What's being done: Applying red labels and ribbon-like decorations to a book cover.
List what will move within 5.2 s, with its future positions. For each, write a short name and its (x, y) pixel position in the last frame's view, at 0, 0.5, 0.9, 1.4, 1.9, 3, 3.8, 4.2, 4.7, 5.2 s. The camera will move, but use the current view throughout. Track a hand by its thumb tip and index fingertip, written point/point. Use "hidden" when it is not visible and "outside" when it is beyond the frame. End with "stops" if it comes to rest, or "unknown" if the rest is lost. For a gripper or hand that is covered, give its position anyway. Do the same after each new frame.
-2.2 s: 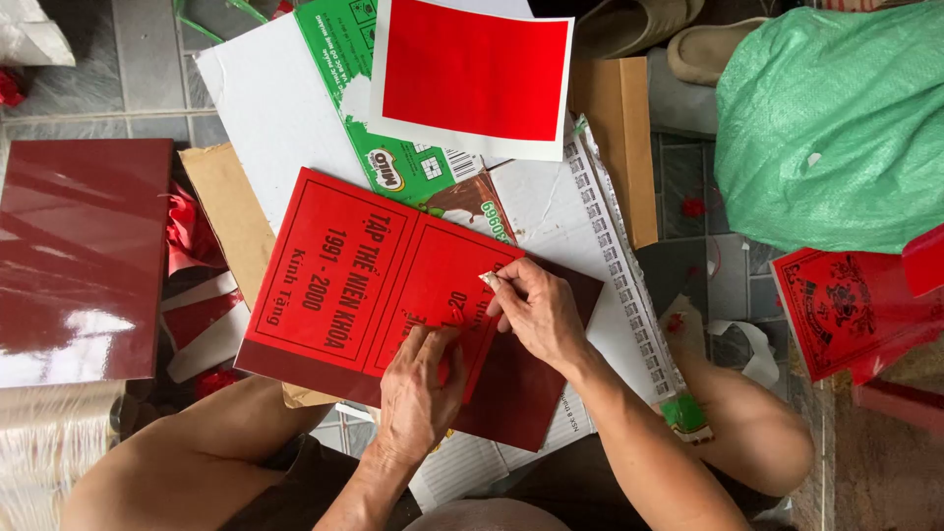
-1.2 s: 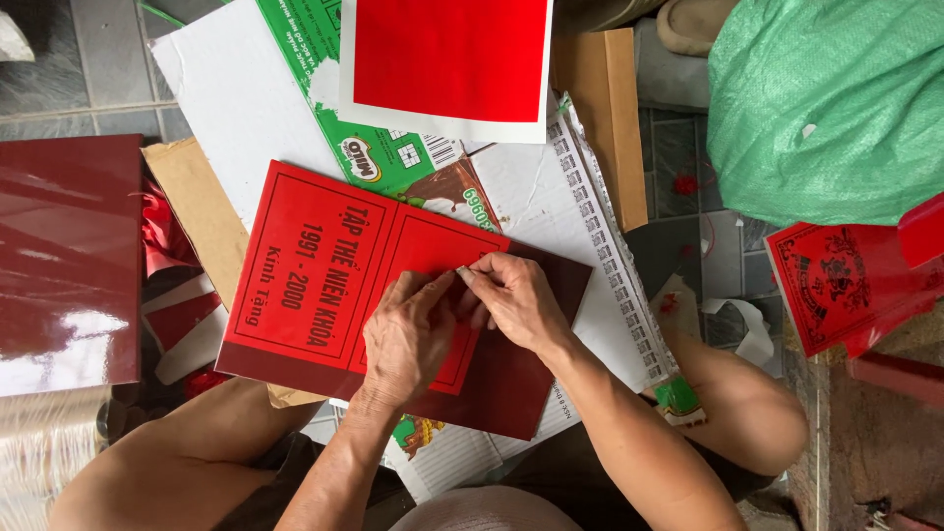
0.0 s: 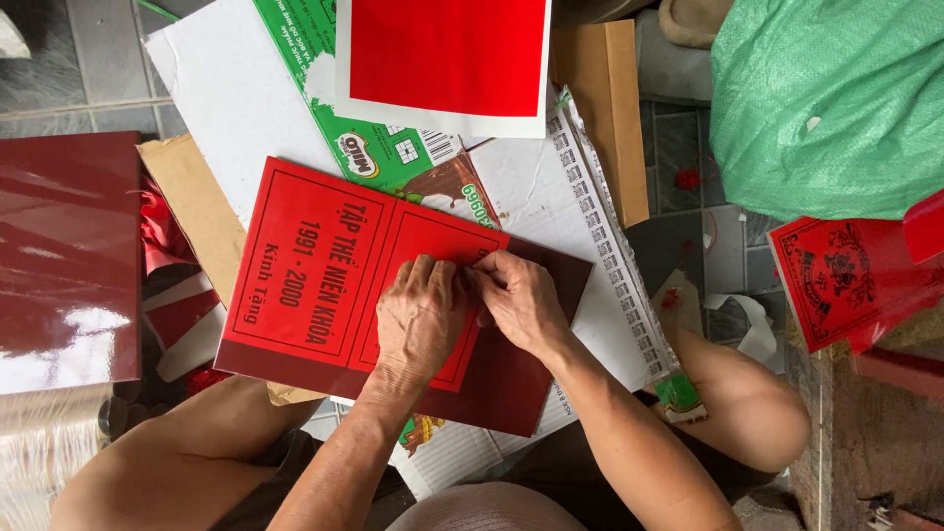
small metal blade: (470, 270) (473, 274) (482, 264) (520, 248) (529, 281) (408, 331) stops
left hand: (454, 291)/(446, 274) (437, 278)/(428, 272) (330, 346)/(329, 336) (356, 425)/(350, 388) (322, 394)/(315, 353) (369, 428)/(368, 389) (370, 429)/(368, 383) (369, 419)/(368, 378) stops
right hand: (472, 273)/(472, 278) (471, 272)/(474, 280) (495, 264)/(488, 273) (527, 252)/(536, 243) (533, 280)/(544, 281) (408, 332)/(411, 337) stops

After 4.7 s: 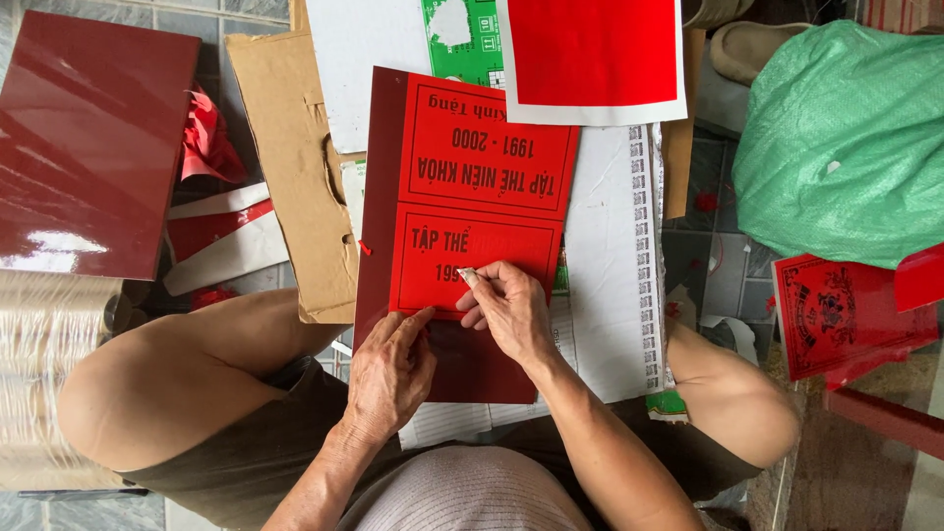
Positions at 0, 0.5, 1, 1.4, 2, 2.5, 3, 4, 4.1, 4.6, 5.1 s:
small metal blade: (468, 274) (467, 275) (496, 274) (490, 285) (481, 300) (477, 276) stops
left hand: (421, 346)/(427, 307) (425, 348)/(429, 306) (407, 355)/(415, 311) (344, 365)/(338, 342) (348, 366)/(353, 342) stops
right hand: (470, 274)/(468, 284) (472, 274)/(468, 283) (499, 282)/(489, 284) (468, 317)/(476, 314) (484, 297)/(489, 293) (488, 280)/(484, 285) (477, 278)/(477, 286) stops

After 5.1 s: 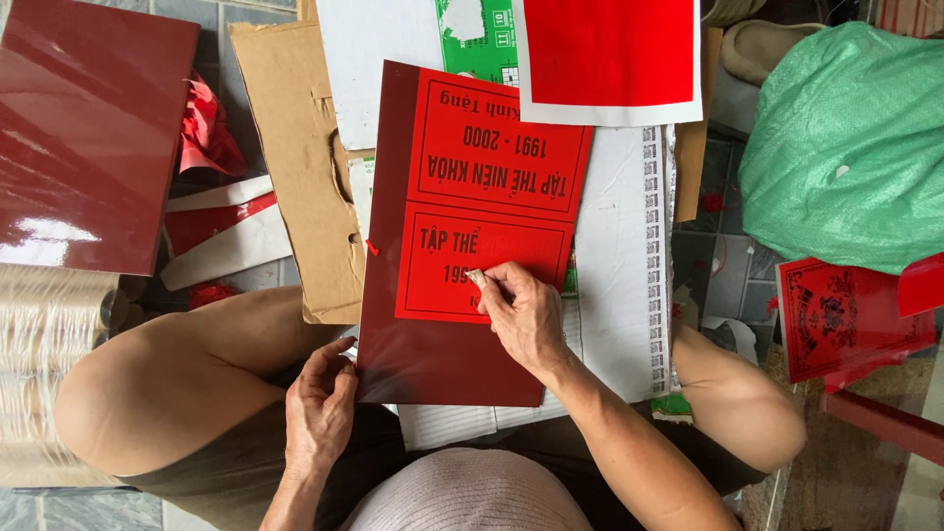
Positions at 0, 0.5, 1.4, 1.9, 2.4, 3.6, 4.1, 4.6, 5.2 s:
small metal blade: (476, 276) (477, 275) (527, 261) (528, 239) (529, 217) stops
right hand: (481, 279)/(482, 287) (481, 278)/(481, 287) (530, 264)/(525, 266) (447, 198)/(487, 128) (410, 186)/(437, 111) (470, 264)/(481, 276) stops

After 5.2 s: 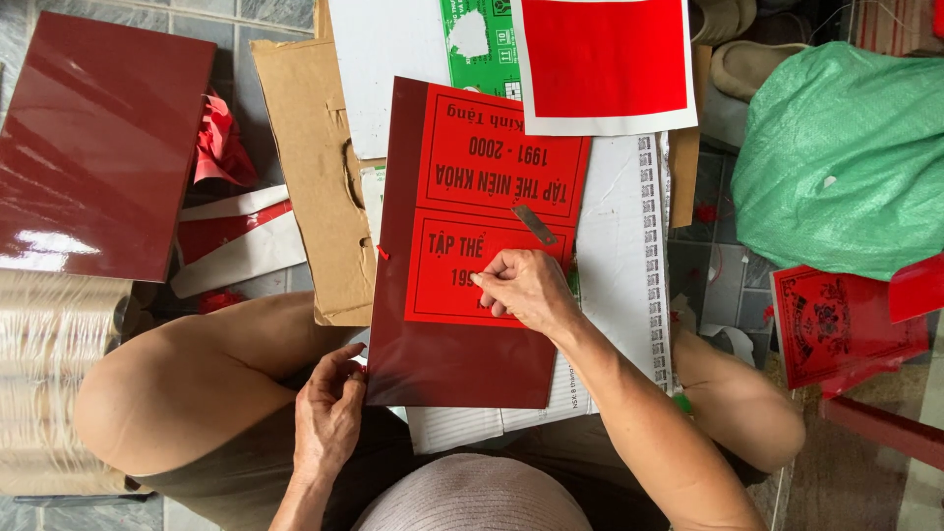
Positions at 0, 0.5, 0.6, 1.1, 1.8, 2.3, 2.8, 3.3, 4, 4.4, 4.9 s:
small metal blade: (534, 226) (534, 226) (534, 226) (534, 226) (534, 226) (538, 232) (521, 305) (514, 303) (571, 284) (561, 282) (544, 280)
left hand: (356, 377)/(364, 349) (355, 377)/(362, 350) (354, 377)/(362, 349) (358, 390)/(354, 351) (400, 386)/(401, 347) (464, 366)/(472, 333) (482, 347)/(485, 303) (485, 336)/(488, 289) (487, 358)/(507, 313) (506, 353)/(513, 323) (507, 345)/(515, 301)
right hand: (476, 277)/(486, 286) (475, 277)/(486, 285) (476, 278)/(487, 286) (501, 269)/(501, 283) (523, 293)/(516, 257) (540, 249)/(552, 241) (523, 324)/(519, 316) (514, 324)/(509, 318) (567, 300)/(564, 290) (555, 293)/(549, 280) (540, 287)/(536, 288)

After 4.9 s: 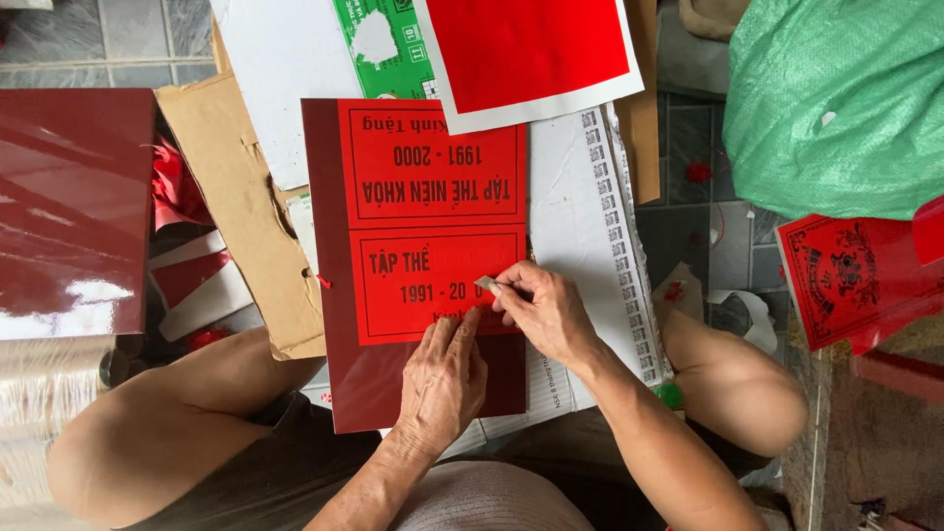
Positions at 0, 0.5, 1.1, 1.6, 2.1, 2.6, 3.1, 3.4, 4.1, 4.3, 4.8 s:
left hand: (468, 354)/(471, 307) (473, 341)/(467, 286) (471, 348)/(467, 301) (476, 345)/(467, 291) (475, 347)/(466, 293) (471, 341)/(465, 287) (455, 346)/(453, 310) (457, 346)/(454, 311) (456, 345)/(454, 309) (457, 343)/(453, 308) (466, 306)/(465, 278)

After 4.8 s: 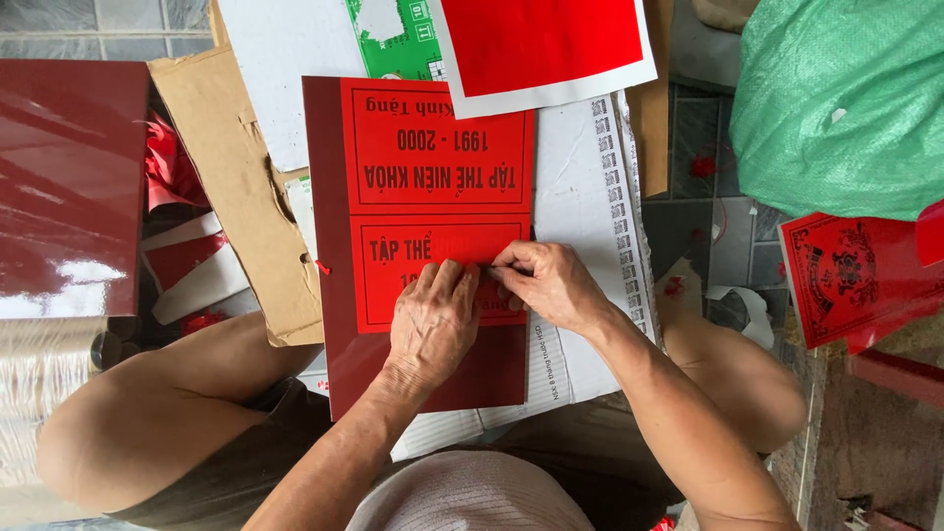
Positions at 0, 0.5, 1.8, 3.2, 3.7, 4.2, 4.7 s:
small metal blade: (491, 270) hidden hidden (537, 256) (516, 259) (505, 264) (504, 264)
left hand: (469, 295)/(470, 268) (468, 281)/(466, 269) (470, 285)/(465, 271) (480, 344)/(491, 317) (480, 336)/(487, 293) (483, 328)/(487, 280) (481, 322)/(481, 274)
right hand: (493, 273)/(492, 274) (497, 272)/(494, 274) (497, 270)/(496, 274) (546, 261)/(541, 258) (524, 265)/(520, 263) (511, 268)/(513, 270) (510, 270)/(511, 271)

